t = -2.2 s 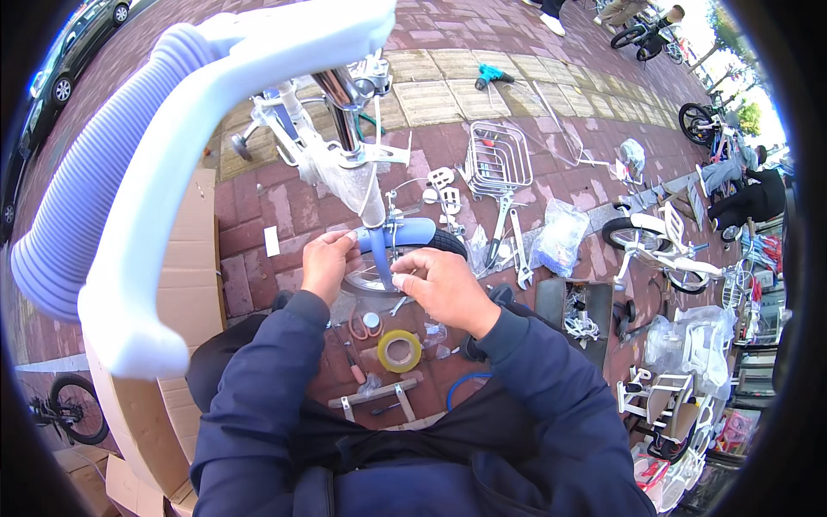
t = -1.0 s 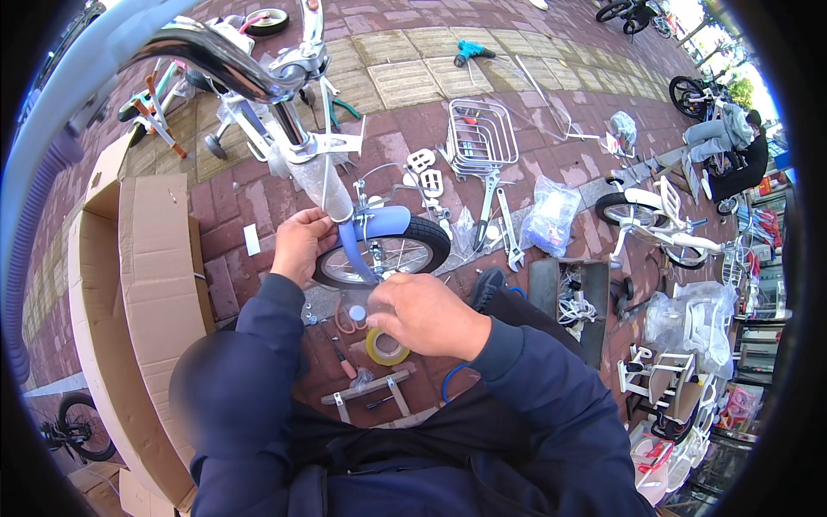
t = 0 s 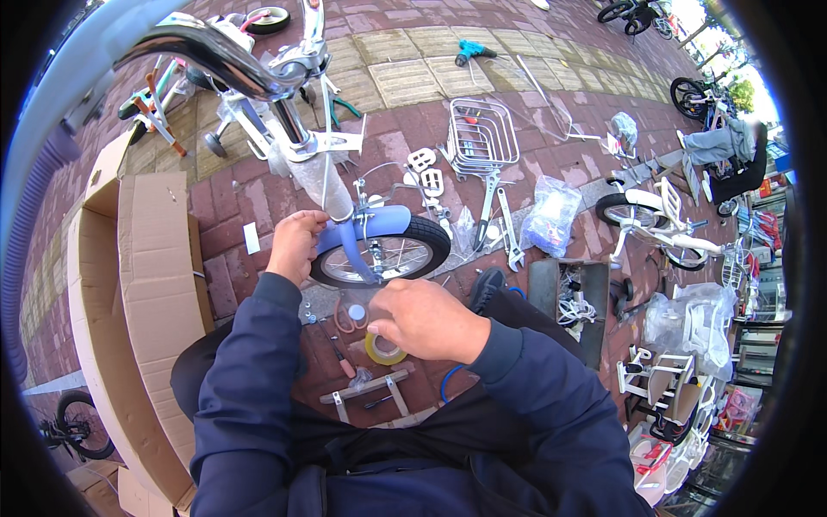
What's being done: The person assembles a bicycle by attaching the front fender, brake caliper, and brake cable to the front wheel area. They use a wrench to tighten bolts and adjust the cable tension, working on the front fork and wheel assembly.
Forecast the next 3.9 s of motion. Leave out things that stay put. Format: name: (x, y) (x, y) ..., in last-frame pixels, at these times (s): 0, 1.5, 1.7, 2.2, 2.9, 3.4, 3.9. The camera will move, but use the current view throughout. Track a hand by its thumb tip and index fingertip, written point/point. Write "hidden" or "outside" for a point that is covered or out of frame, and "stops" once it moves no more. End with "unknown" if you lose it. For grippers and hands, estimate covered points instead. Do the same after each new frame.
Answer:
left hand: (318, 218)/(324, 220) (276, 262)/(281, 264) (292, 314)/(293, 316) (304, 323)/(299, 326) (307, 327)/(299, 328) (307, 332)/(298, 332) (307, 315)/(300, 316)
right hand: (374, 327)/(380, 314) (415, 302)/(428, 286) (429, 332)/(435, 307) (441, 359)/(451, 335) (440, 375)/(440, 338) stops

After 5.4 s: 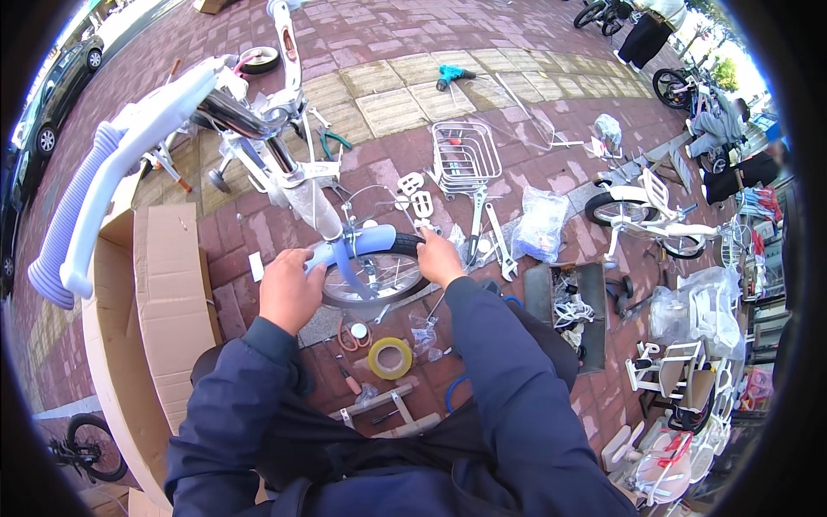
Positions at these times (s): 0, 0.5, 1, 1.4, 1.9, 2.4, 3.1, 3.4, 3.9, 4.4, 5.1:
child's bicycle with light blue fork and fender: (329, 227) (320, 239) (310, 242) (300, 246) stops
left hand: (329, 274)/(316, 259) (321, 282)/(307, 263) (304, 273)/(301, 251) (278, 245)/(274, 250) (243, 170)/(242, 171) (261, 175)/(260, 175) stops
right hand: (417, 245)/(417, 235) (392, 310)/(395, 310) (389, 308)/(385, 305) (381, 299)/(373, 297) (389, 300)/(385, 301) (383, 294)/(377, 296) (373, 297)/(371, 297) stops

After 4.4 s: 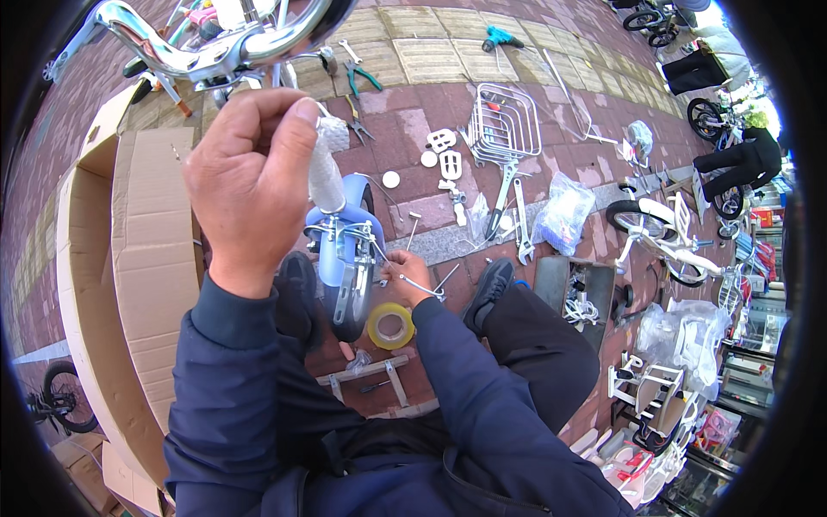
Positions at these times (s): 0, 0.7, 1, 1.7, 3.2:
left hand: (303, 105)/(302, 97) (304, 105)/(301, 98) (307, 104)/(302, 103) (265, 102)/(250, 92) (285, 116)/(284, 117)
right hand: (382, 266)/(380, 259) (383, 264)/(381, 258) (382, 265)/(380, 259) (377, 266)/(381, 258) (387, 220)/(395, 215)

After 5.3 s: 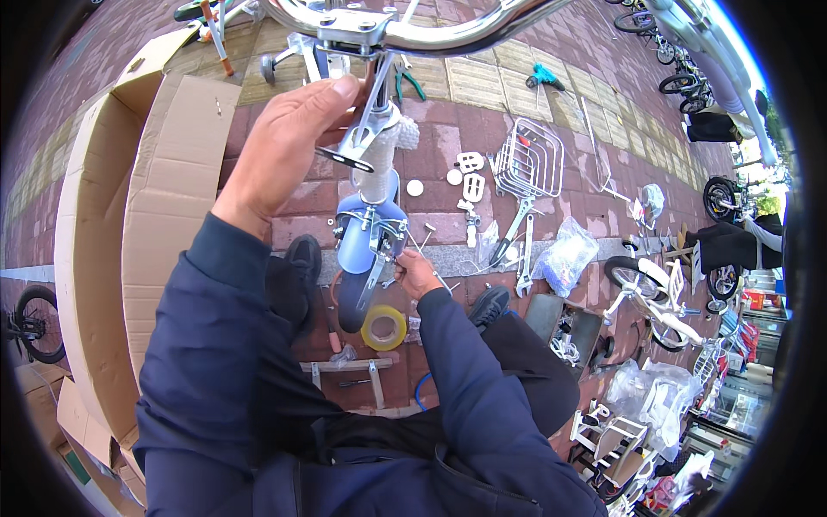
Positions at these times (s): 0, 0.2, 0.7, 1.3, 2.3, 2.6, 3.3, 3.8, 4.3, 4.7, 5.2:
child's bicycle with light blue fork and fender: (375, 189) (375, 188) (380, 196) (374, 198) (354, 195) (356, 195) (356, 196) (357, 197) (351, 196) (347, 196) (344, 197)
left hand: (363, 82)/(380, 89) (320, 87)/(346, 87) (339, 255)/(337, 243) (340, 247)/(346, 253) (332, 245)/(336, 247) (328, 237)/(325, 239) (327, 235)/(325, 230) (332, 241)/(326, 237) (337, 244)/(336, 242) (339, 246)/(341, 248) (337, 245)/(342, 247)
right hand: (394, 253)/(392, 254) (396, 252)/(394, 254) (400, 255)/(398, 257) (398, 256)/(399, 262) (407, 267)/(401, 257) (399, 260)/(392, 252) (395, 256)/(390, 250) (391, 257)/(393, 265) (393, 252)/(389, 262) (387, 255)/(385, 261) (385, 255)/(387, 263)

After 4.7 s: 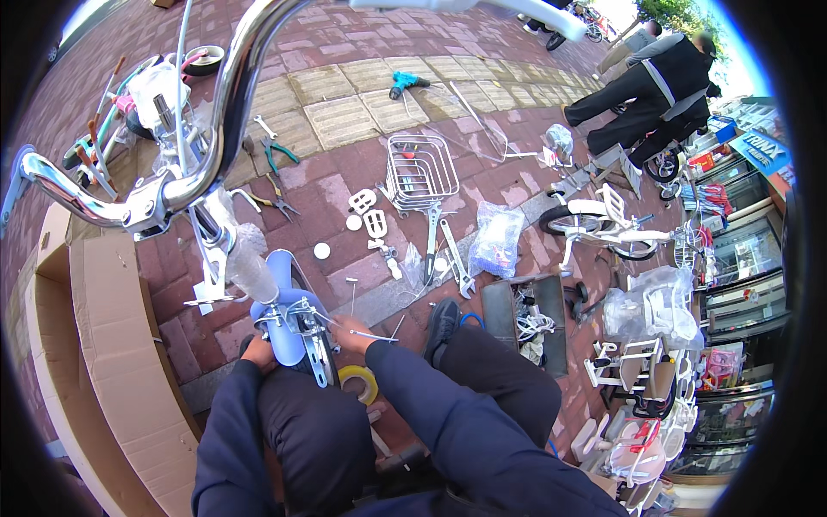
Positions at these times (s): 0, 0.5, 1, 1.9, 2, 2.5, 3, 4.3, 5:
child's bicycle with light blue fork and fender: (262, 290) (262, 291) (273, 285) (285, 269) stops
left hand: (281, 334)/(284, 334) (279, 333)/(285, 332) (283, 333)/(289, 334) (260, 333)/(261, 326) (276, 336)/(278, 327) (326, 353)/(344, 357) (331, 356)/(347, 361) (318, 337)/(320, 337) (279, 337)/(280, 334)
right hand: (326, 322)/(329, 327) (325, 323)/(332, 328) (335, 351)/(335, 340) (375, 312)/(370, 291) (381, 311)/(377, 289) (350, 351)/(337, 350) (342, 373)/(343, 370) (325, 340)/(328, 343) (328, 345)/(324, 350)

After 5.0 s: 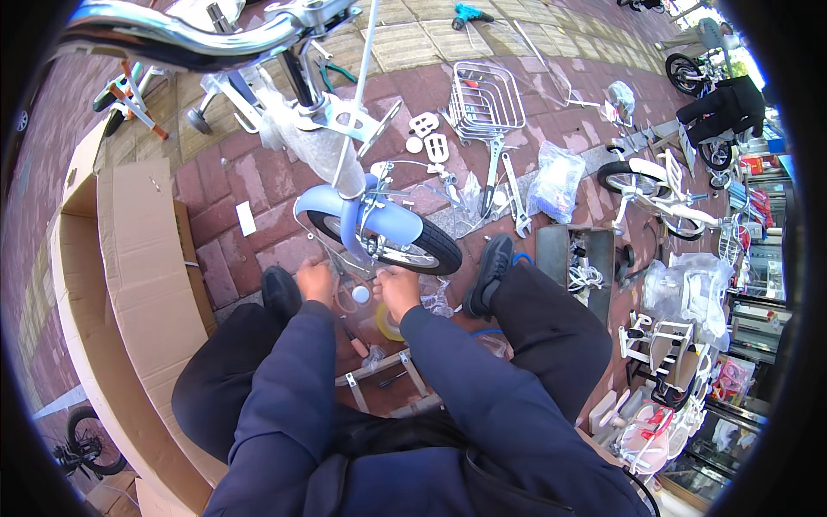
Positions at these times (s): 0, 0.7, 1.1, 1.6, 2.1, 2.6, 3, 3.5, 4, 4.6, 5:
left hand: (324, 260)/(324, 257) (310, 249)/(304, 249) (354, 307)/(358, 314) (345, 274)/(344, 255) (351, 261)/(353, 233) (353, 261)/(359, 236) (353, 255)/(360, 233) (347, 255)/(359, 234) (344, 254)/(354, 237) stops
right hand: (377, 271)/(372, 275) (371, 306)/(372, 310) (359, 312)/(357, 310) (391, 292)/(389, 290) (397, 272)/(400, 250) (393, 274)/(391, 253) (386, 275)/(384, 269) (363, 272)/(359, 265) (356, 267)/(355, 279) stops

